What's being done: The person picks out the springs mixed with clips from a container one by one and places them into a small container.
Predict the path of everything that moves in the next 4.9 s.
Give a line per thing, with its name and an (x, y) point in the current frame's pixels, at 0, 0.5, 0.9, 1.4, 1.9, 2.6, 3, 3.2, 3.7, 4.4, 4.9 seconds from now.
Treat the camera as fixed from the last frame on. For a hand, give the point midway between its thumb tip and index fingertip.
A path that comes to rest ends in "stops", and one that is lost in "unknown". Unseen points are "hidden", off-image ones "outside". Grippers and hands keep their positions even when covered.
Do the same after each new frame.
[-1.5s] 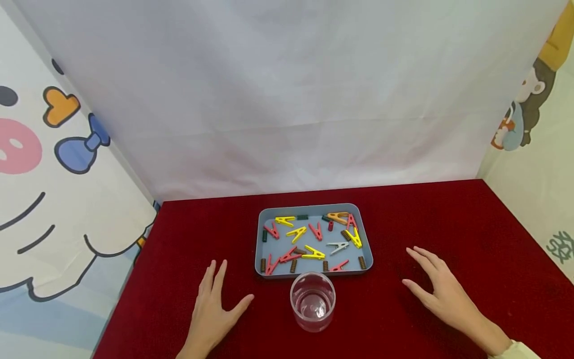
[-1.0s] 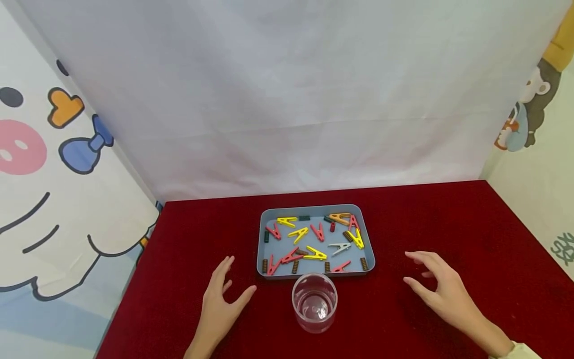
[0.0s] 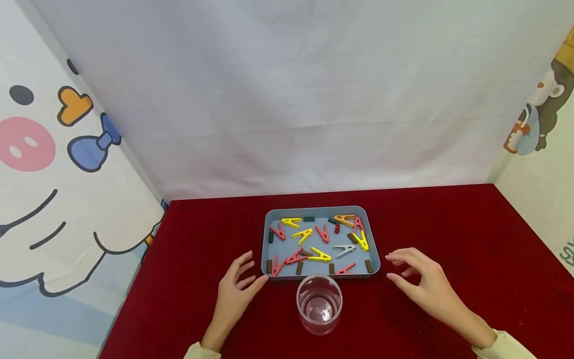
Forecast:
right hand: (378, 262) (367, 260) (362, 259) (357, 259) (354, 261) (357, 263) (357, 262) (357, 261) (357, 260) (354, 256) (354, 255)

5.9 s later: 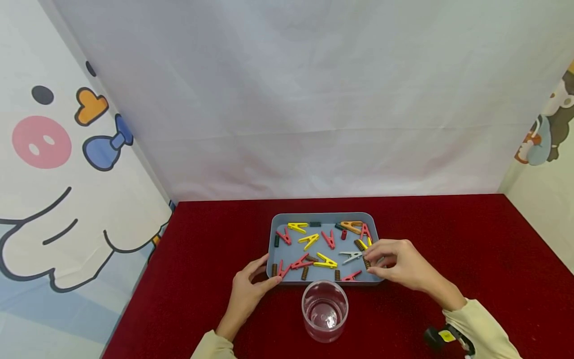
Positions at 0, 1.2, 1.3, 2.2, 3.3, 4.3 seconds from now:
brown coil spring: (367, 262) (357, 273) (357, 274) (348, 289) (337, 297) (331, 305)
right hand: (357, 261) (351, 271) (350, 272) (343, 285) (330, 296) (323, 302)

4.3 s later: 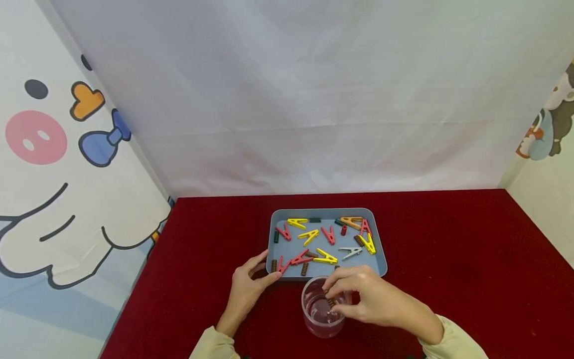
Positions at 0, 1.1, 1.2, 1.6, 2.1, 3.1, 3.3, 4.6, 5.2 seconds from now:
right hand: (323, 299) (323, 281) (323, 280) (325, 272) (329, 264) stops

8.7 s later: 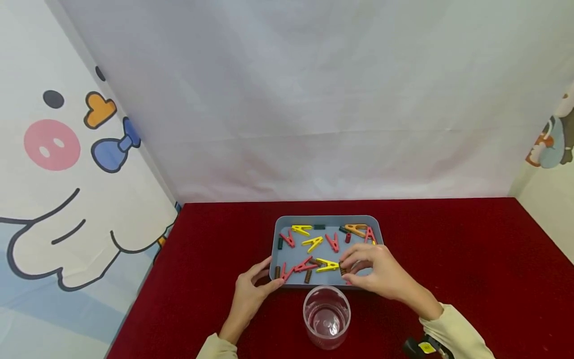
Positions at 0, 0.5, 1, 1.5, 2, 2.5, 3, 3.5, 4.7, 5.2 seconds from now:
brown coil spring: (343, 270) (342, 273) (340, 280) (340, 287) (338, 291) (336, 295) (333, 298) (331, 308) hidden hidden
right hand: (335, 269) (334, 272) (333, 278) (334, 284) (330, 290) (329, 295) (326, 300) (323, 306) (318, 286) (313, 280)

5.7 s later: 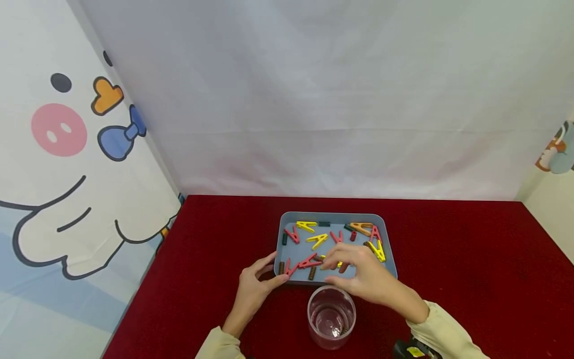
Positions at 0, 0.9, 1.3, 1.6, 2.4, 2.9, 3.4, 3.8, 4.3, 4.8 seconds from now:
right hand: (317, 271) (320, 263) (317, 262) (315, 264) (306, 267) (304, 269) (305, 268) (305, 268) (305, 267) (308, 264)

